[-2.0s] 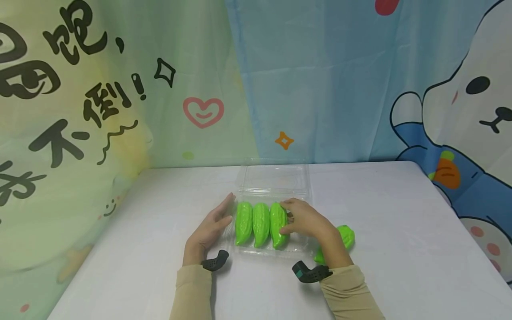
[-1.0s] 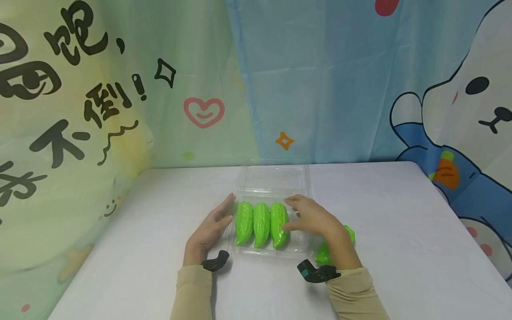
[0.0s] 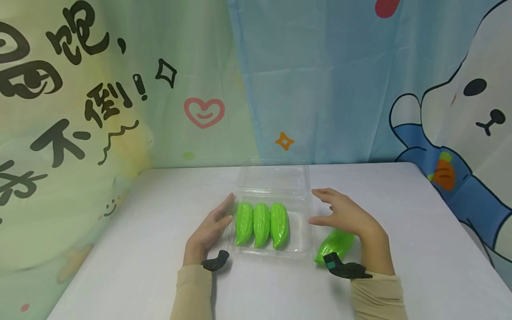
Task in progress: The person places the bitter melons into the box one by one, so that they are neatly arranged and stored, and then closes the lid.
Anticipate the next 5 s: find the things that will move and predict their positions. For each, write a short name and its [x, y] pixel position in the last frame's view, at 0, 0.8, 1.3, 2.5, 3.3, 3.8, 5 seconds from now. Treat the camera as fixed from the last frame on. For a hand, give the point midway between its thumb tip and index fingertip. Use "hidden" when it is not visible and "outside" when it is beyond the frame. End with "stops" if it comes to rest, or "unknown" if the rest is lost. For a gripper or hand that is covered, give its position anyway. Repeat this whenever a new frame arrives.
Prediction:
green bitter melon: [335, 246] [335, 246] [335, 246] [335, 243] [335, 240] [335, 239] [335, 230]
right hand: [316, 204] [333, 212] [334, 224] [338, 229] [338, 222] [332, 226] [336, 216]

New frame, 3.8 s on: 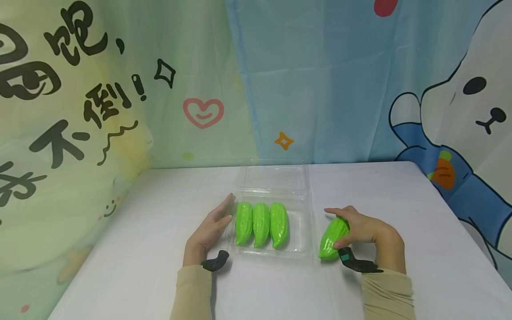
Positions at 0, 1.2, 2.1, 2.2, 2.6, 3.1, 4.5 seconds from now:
green bitter melon: [334, 238] [335, 230] [335, 227] [335, 226] [334, 224] [331, 221] [333, 216]
right hand: [331, 226] [336, 216] [335, 217] [335, 217] [334, 216] [333, 213] [335, 208]

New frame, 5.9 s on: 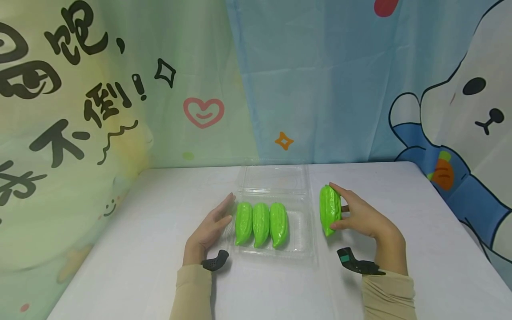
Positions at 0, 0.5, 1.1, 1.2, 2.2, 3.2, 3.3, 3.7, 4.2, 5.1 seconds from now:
green bitter melon: [330, 210] [326, 209] [321, 208] [319, 208] [307, 210] [299, 213] [299, 213] [296, 214] [293, 217] [295, 220]
right hand: [333, 203] [329, 202] [325, 202] [323, 202] [311, 204] [302, 207] [302, 207] [299, 208] stops

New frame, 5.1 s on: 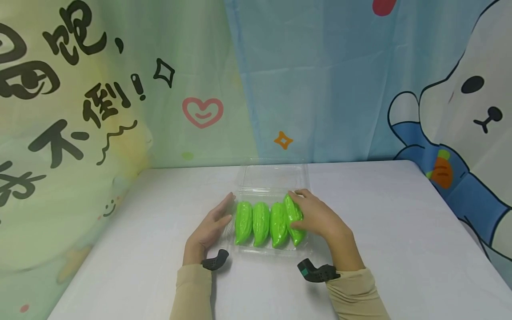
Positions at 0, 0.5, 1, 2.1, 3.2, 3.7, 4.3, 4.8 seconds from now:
right hand: [295, 207] [297, 206] [298, 209] [299, 213] [298, 215] stops

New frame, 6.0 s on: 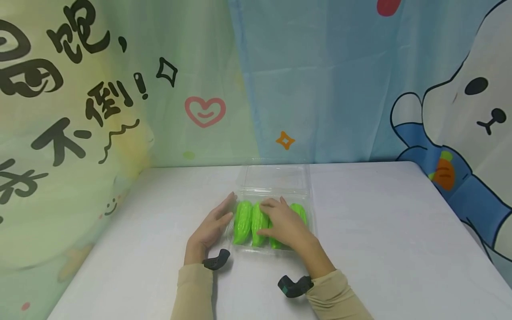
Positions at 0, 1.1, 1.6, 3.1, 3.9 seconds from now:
clear plastic box's hinged lid: [274, 179] [274, 179] [274, 179] [273, 177] [273, 164]
right hand: [264, 218] [313, 182] [319, 177] [308, 185] [310, 180]

